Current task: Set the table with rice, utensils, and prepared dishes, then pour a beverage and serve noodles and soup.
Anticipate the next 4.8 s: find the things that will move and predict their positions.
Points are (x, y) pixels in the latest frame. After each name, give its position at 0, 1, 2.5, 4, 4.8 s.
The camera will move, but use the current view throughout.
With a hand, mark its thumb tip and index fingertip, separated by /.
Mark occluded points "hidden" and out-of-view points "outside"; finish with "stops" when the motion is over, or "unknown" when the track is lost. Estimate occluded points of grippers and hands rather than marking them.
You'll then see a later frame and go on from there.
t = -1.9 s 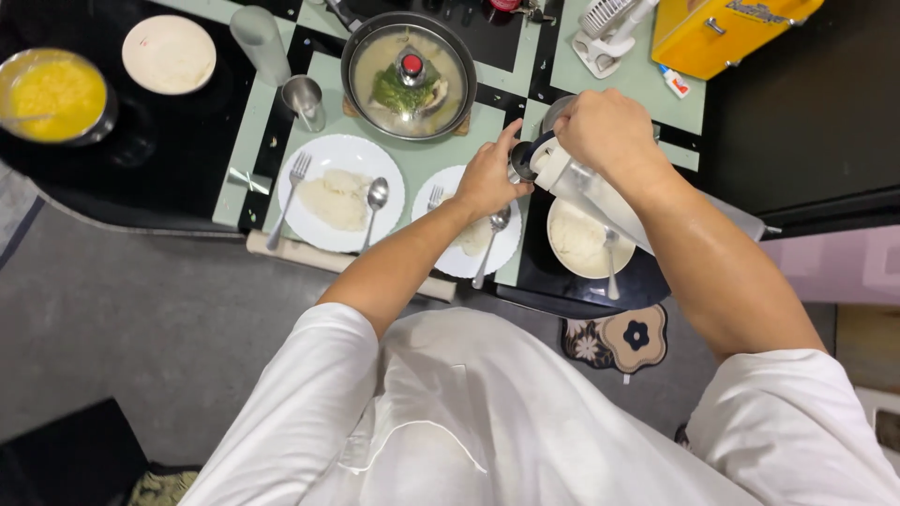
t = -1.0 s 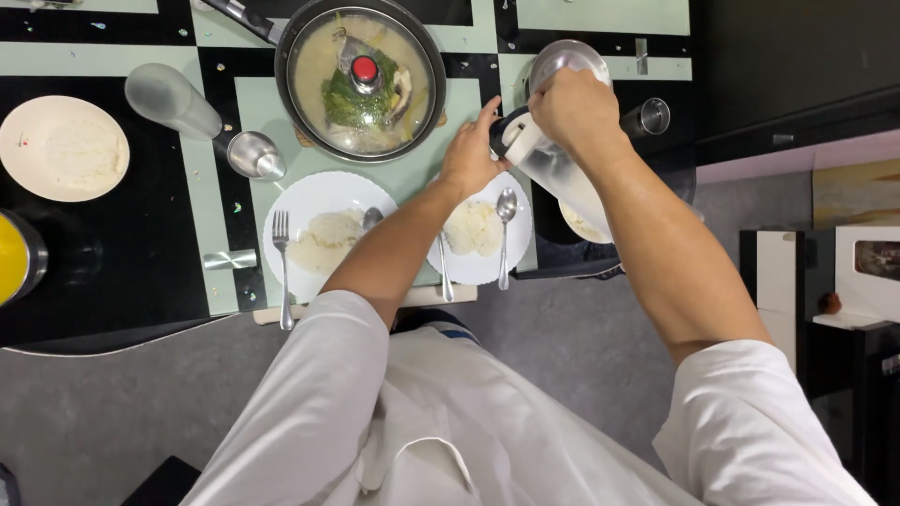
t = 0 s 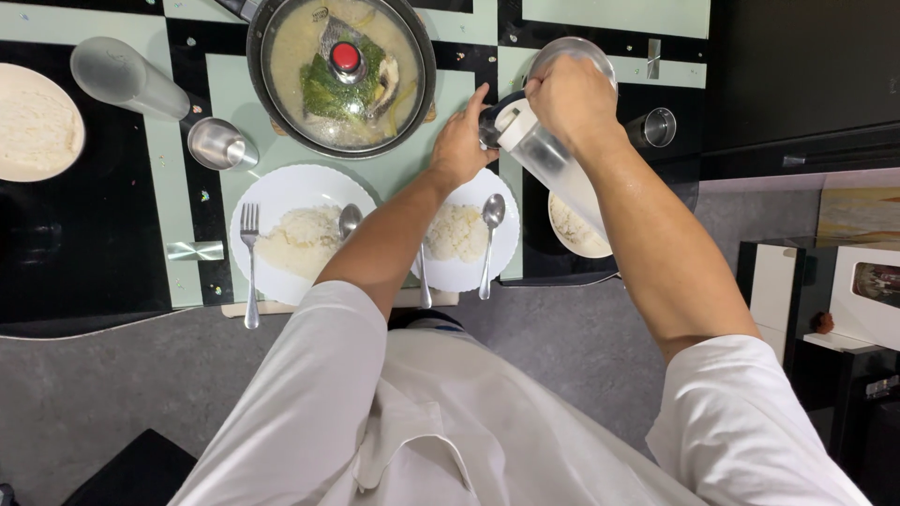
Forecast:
translucent pitcher with white and navy lid: (560, 166) (560, 165) (575, 157) (150, 328) (170, 420)
stainless steel tumbler: (221, 145) (221, 145) (221, 145) (128, 245) (109, 353)
left hand: (497, 157)/(483, 84) (494, 148)/(481, 74) (499, 139)/(475, 63) (159, 262)/(86, 212) (141, 364)/(59, 336)
right hand: (538, 86)/(537, 90) (543, 82)/(545, 90) (615, 86)/(605, 80) (88, 248)/(107, 233) (5, 375)/(29, 358)

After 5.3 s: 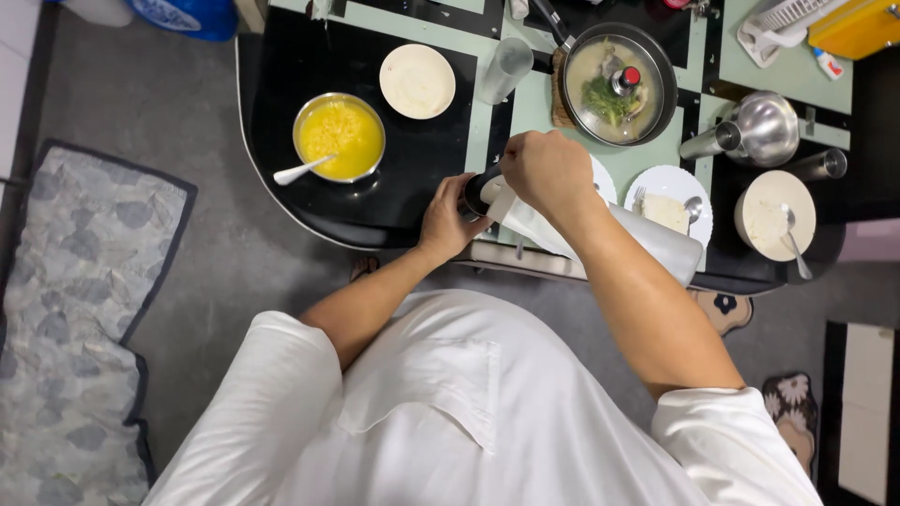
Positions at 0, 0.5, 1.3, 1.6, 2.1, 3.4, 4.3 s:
translucent pitcher with white and navy lid: (584, 229) (516, 202) (487, 190) (480, 187) (477, 187) (472, 193) (486, 197)
stainless steel tumbler: (474, 200) (447, 171) (440, 162) (440, 160) (440, 158) (444, 157) (446, 140)
left hand: (491, 219)/(472, 174) (460, 189)/(446, 148) (449, 180)/(433, 134) (449, 177)/(432, 135) (449, 178)/(431, 136) (450, 180)/(432, 134) (450, 179)/(413, 134)
right hand: (510, 155)/(509, 155) (470, 129)/(474, 130) (459, 119)/(463, 124) (455, 116)/(460, 120) (456, 117)/(461, 120) (467, 119)/(472, 124) (540, 167)/(533, 161)

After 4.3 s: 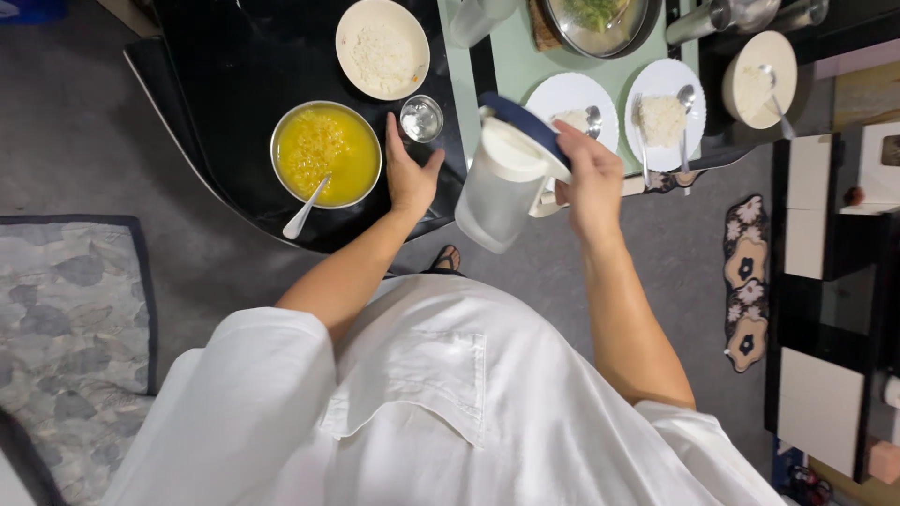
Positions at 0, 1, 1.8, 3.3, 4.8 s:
translucent pitcher with white and navy lid: (506, 180) outside outside (874, 153) (832, 176)
left hand: (441, 154)/(388, 114) (740, 242)/(711, 212) outside outside (885, 169)/(871, 169)
right hand: (561, 138)/(548, 129) outside outside (863, 170)/(868, 161) (822, 187)/(838, 184)

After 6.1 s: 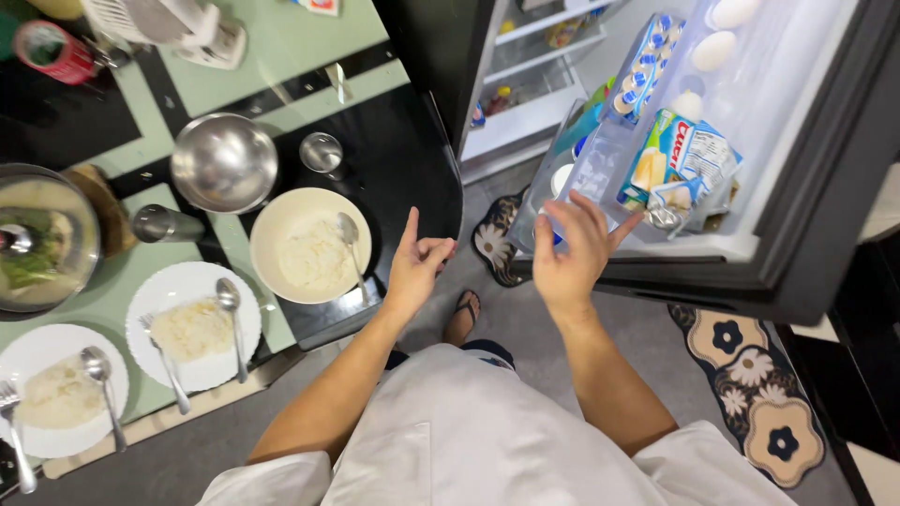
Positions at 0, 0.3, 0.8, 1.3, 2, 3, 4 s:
left hand: (449, 244)/(411, 211) (336, 212)/(312, 183) outside (89, 350)/(16, 365) outside outside outside
right hand: (540, 216)/(543, 209) (473, 159)/(481, 147) (377, 108)/(377, 97) (211, 201)/(200, 173) outside outside outside

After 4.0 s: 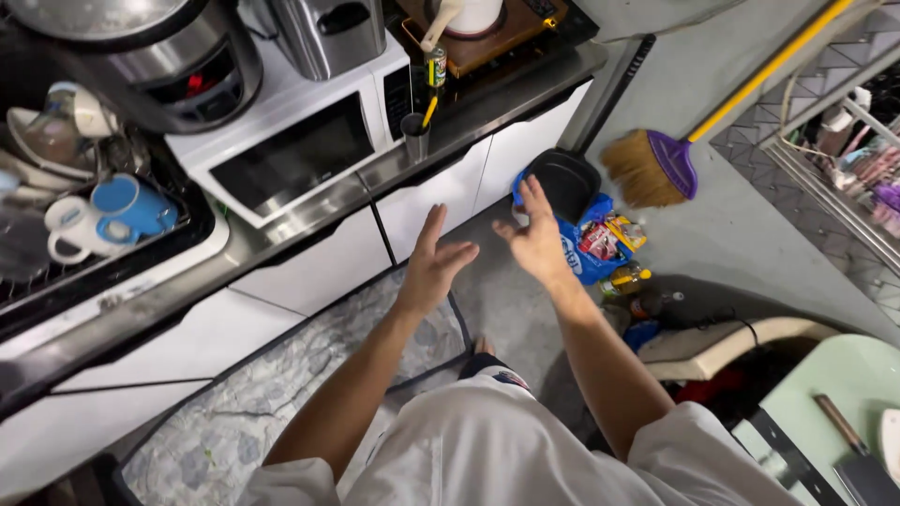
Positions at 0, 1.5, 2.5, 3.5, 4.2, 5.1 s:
left hand: (472, 248)/(441, 207) (442, 25)/outside outside (307, 15)/(319, 14) outside (461, 96)/(456, 98)
right hand: (495, 227)/(521, 181) outside outside outside outside (529, 265)/(522, 265)

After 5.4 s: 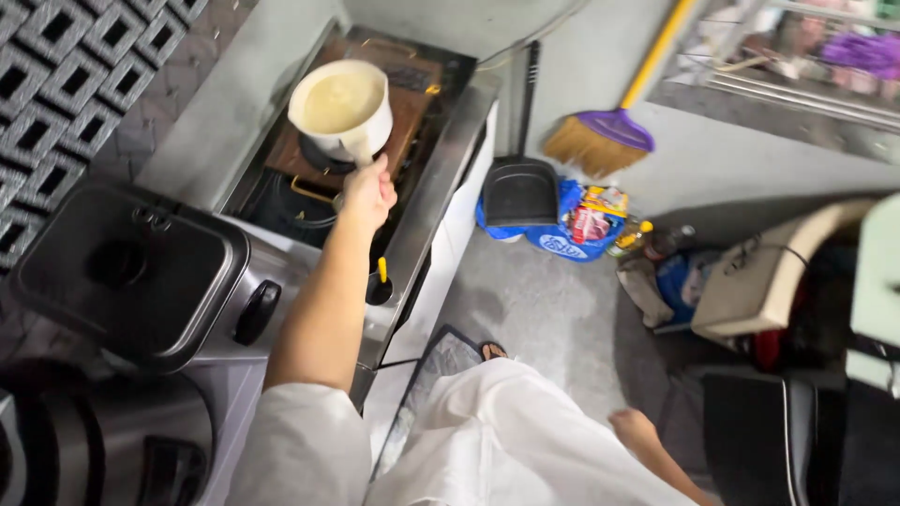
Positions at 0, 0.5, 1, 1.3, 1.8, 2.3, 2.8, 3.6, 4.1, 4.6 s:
cream saucepan of noodles: (340, 110) (546, 60) outside outside outside outside outside outside outside outside
left hand: (384, 155)/(377, 168) (559, 183)/(544, 188) (841, 371)/(822, 364) outside outside outside outside outside outside outside
right hand: (611, 416)/(613, 417) (629, 455)/(627, 451) (643, 505)/(638, 502) outside outside outside outside outside outside outside

